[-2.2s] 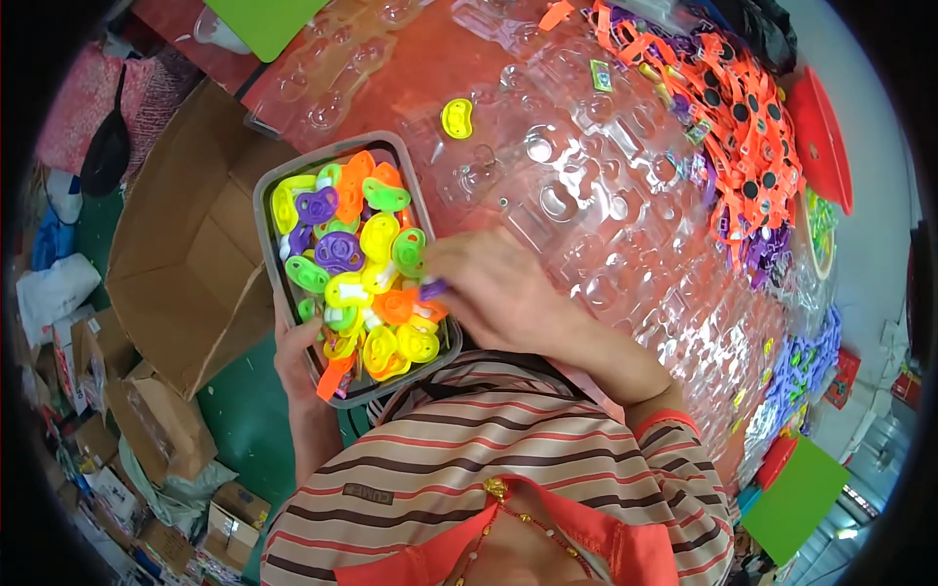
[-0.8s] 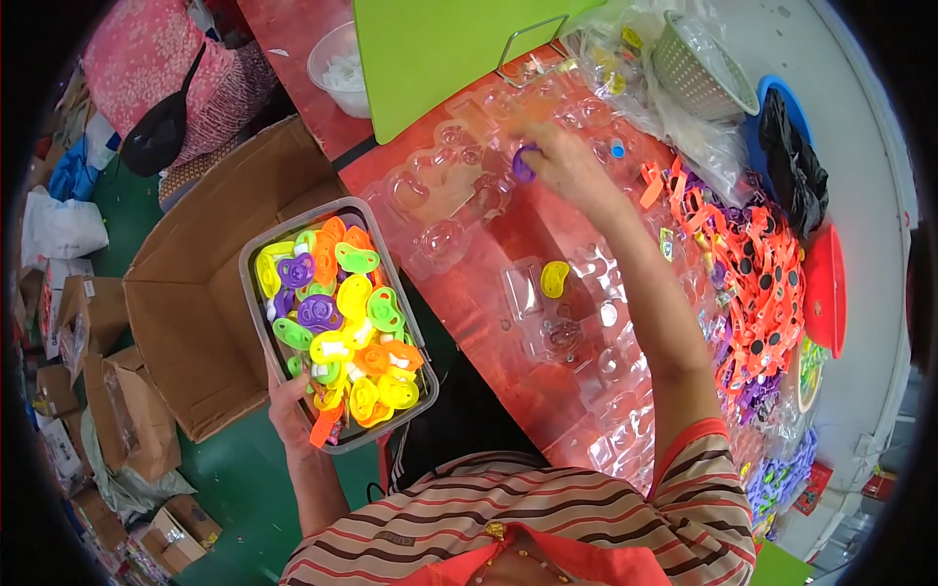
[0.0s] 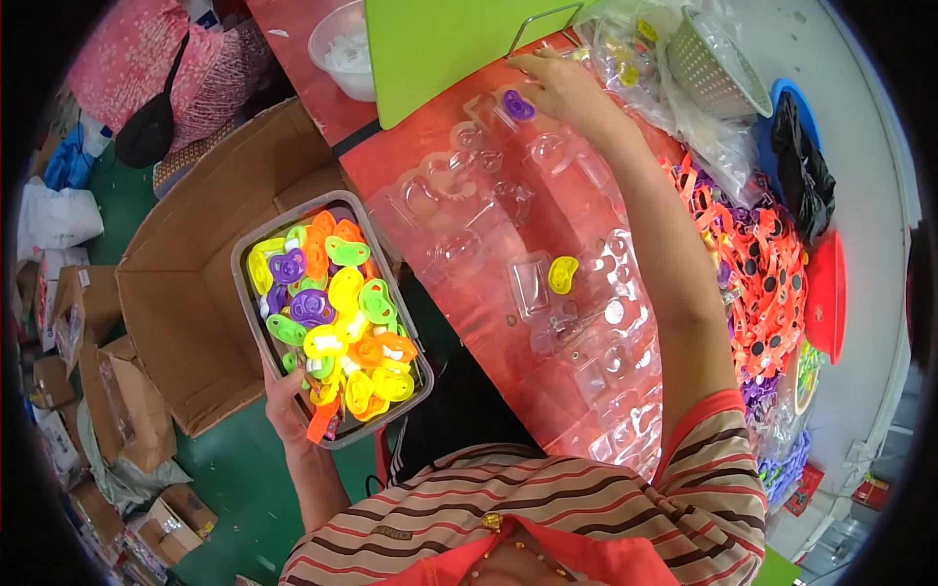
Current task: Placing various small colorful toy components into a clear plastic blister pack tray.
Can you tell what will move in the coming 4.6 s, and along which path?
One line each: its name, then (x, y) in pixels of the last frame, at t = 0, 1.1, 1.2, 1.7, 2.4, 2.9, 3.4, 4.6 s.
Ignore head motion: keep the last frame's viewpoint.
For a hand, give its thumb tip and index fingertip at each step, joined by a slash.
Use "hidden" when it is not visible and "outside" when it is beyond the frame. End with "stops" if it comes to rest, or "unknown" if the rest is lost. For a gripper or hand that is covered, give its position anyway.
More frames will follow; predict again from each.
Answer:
clear plastic tub of colorful toy pacifiers: (331, 318) (336, 343) (336, 346) (355, 349) (498, 280) (482, 274) (443, 278) (503, 349)
green toy pacifier: (346, 251) (429, 193) (427, 194) (426, 188) hidden hidden hidden (438, 199)
orange toy pacifier: (318, 242) (318, 242) (318, 242) (318, 242) (557, 192) (610, 78) (624, 112) (607, 150)
orange toy pacifier: hidden hidden hidden hidden hidden (522, 196) (522, 196) (533, 273)
right hand: (522, 92)/(507, 71) (437, 213)/(444, 178) (443, 220)/(446, 178) (419, 206)/(426, 183) (572, 197)/(573, 174) (614, 66)/(612, 60) (624, 94)/(624, 92) (541, 307)/(552, 281)

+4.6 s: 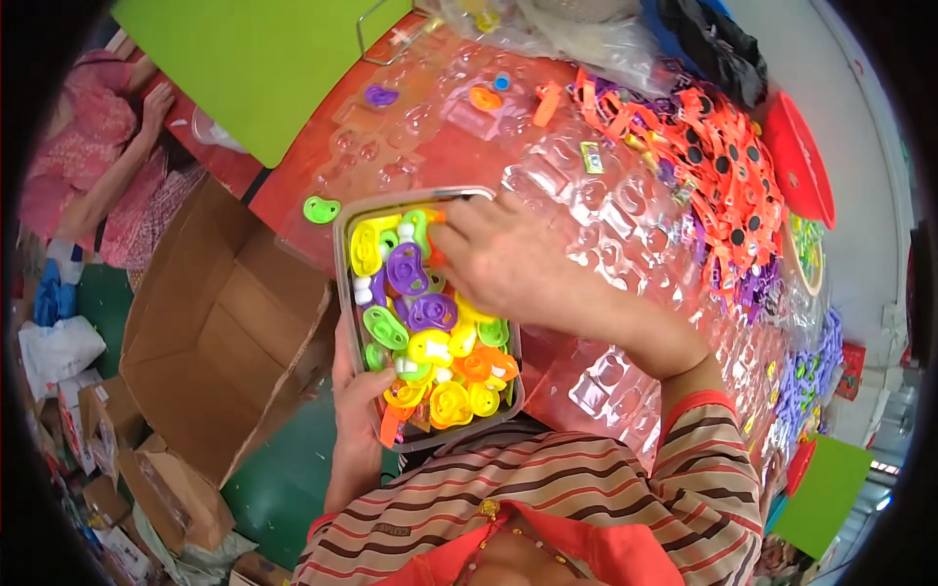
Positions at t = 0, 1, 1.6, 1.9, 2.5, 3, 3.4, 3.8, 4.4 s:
clear plastic tub of colorful toy pacifiers: (428, 318) (425, 329) (359, 313) (358, 321) (363, 319) stops
orange toy pacifier: (437, 239) (559, 154) (577, 178) (589, 164) (561, 160) (558, 160) (556, 160) (560, 156) (583, 153)
left hand: (389, 378)/(368, 295) (388, 387)/(364, 302) (320, 382)/(310, 325) (322, 387)/(310, 329) (322, 380)/(325, 335) (325, 377)/(320, 325) (331, 378)/(314, 321) (333, 379)/(312, 319) (332, 381)/(316, 326)
right hand: (446, 266)/(443, 239) (570, 154)/(554, 133) (580, 167)/(571, 155) (592, 157)/(585, 144) (582, 155)/(577, 147) (564, 165)/(578, 155) (561, 169)/(562, 151) (572, 164)/(568, 154) (587, 153)/(577, 146)

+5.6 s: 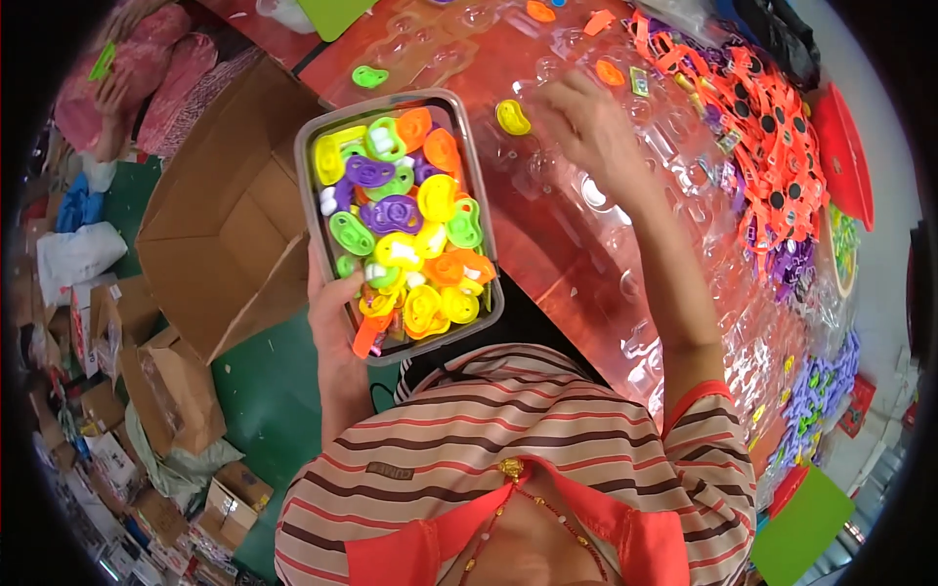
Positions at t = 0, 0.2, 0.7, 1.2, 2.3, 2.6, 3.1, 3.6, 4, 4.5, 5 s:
clear plastic tub of colorful toy pacifiers: (399, 226) (441, 249) (488, 304) (488, 294) (504, 289) (560, 297) (581, 257) (614, 254) (624, 234) (579, 204) (533, 186)
yellow toy pacifier: (437, 198) (437, 198) (506, 320) (598, 191) (589, 195) stops
orange toy pacifier: (443, 151) (443, 151) (443, 151) (443, 151) (626, 285) hidden hidden hidden hidden (629, 283) (629, 283)
purple toy pacifier: (368, 171) (368, 171) (368, 171) (368, 171) (368, 171) (368, 171) (695, 226) (702, 209) stops
green toy pacifier: (384, 139) (384, 139) (384, 139) (384, 139) (384, 139) (384, 139) (384, 139) (384, 139) (636, 173) (686, 141) (657, 132)
left hand: (360, 278)/(346, 210) (391, 299)/(379, 221) (437, 346)/(437, 270) (440, 340)/(437, 254) (454, 335)/(452, 246) (516, 333)/(517, 243) (542, 292)/(536, 208) (582, 277)/(570, 195) (592, 259)/(579, 179) (542, 237)/(526, 161) (492, 223)/(471, 148)
right hand: (536, 119)/(530, 104) (510, 231)/(504, 195) (532, 326)/(527, 309) (604, 208)/(603, 183) (634, 295)/(643, 277) (601, 281)/(621, 249) (692, 242)/(707, 218) (674, 226)/(686, 202) (665, 190)/(681, 163) (683, 149)/(680, 134) (682, 149)/(675, 125)

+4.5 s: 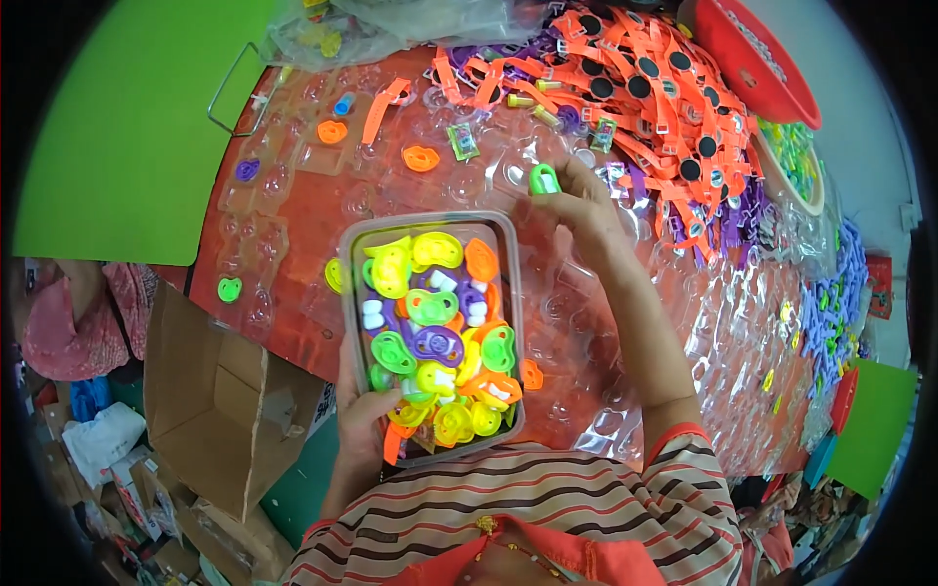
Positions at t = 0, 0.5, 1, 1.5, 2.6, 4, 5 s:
clear plastic tub of colorful toy pacifiers: (432, 337) (387, 336) (346, 340) (347, 332) (340, 331) (548, 413) (413, 321)
green toy pacifier: (544, 180) (502, 196) (502, 232) (498, 230) (540, 175) (522, 168) (522, 168)
green toy pacifier: (431, 306) (431, 306) (431, 306) (431, 306) (431, 306) (551, 355) (655, 317)
left hand: (396, 398)/(373, 314) (355, 399)/(325, 323) (317, 405)/(289, 346) (313, 391)/(296, 345) (313, 395)/(291, 333) (510, 444)/(508, 355) (346, 385)/(347, 290)
right hand: (537, 198)/(533, 175) (540, 194)/(525, 167) (519, 236)/(497, 203) (520, 233)/(494, 209) (532, 177)/(555, 172) (554, 377)/(556, 360) (662, 319)/(654, 294)

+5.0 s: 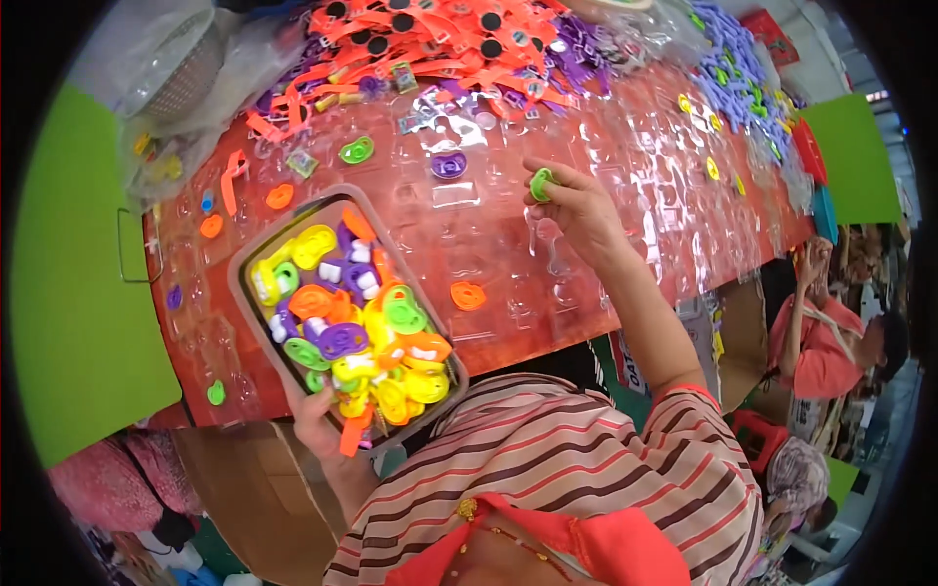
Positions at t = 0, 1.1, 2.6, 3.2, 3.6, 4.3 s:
clear plastic tub of colorful toy pacifiers: (347, 318) (468, 329) (409, 372) (410, 374) (417, 385) (455, 383)
orange toy pacifier: (358, 223) (358, 223) (581, 258) (594, 288) (562, 290) (566, 290)
left hand: (329, 395)/(291, 330) (458, 393)/(402, 321) (406, 437)/(362, 395) (407, 438)/(365, 396) (420, 449)/(361, 398) (448, 442)/(402, 385)
right hand: (542, 182)/(526, 168) (537, 221)/(528, 203) (594, 252)/(585, 234) (604, 294)/(587, 270) (573, 285)/(574, 273) (476, 372)/(461, 361)

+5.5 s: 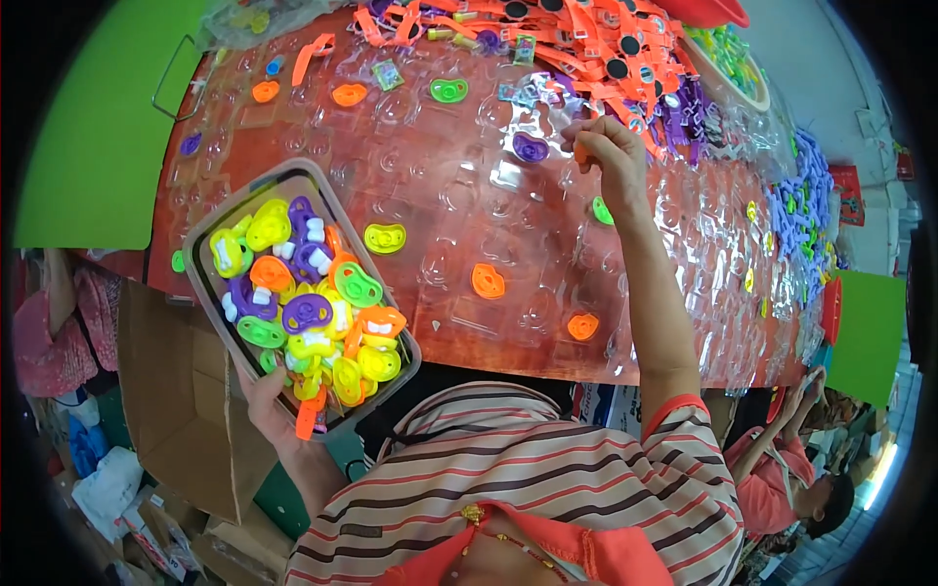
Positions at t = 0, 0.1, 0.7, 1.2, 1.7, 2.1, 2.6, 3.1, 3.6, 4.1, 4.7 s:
clear plastic tub of colorful toy pacifiers: (302, 297) (302, 297) (290, 313) (268, 322) (284, 326) (326, 317) (426, 314) (515, 322) (514, 328) (509, 325) (572, 324)
orange toy pacifier: (582, 151) (569, 163) (519, 217) (550, 342) (530, 354) (584, 387) (669, 326) (661, 319) (653, 315) (665, 318) hidden
left hand: (275, 370)/(253, 315) (274, 371)/(252, 318) (265, 382)/(259, 341) (248, 383)/(246, 348) (260, 394)/(259, 352) (277, 387)/(291, 342) (378, 386)/(369, 311) (463, 378)/(469, 306) (469, 383)/(460, 295) (466, 384)/(449, 288) (534, 363)/(524, 271)
right hand: (578, 131)/(576, 141) (561, 139)/(561, 151) (529, 220)/(516, 185) (555, 336)/(547, 318) (533, 349)/(521, 331) (585, 383)/(579, 369) (669, 324)/(670, 310) (664, 319)/(666, 306) (645, 317)/(659, 311) (662, 315)/(664, 305) (652, 315)/(652, 298)

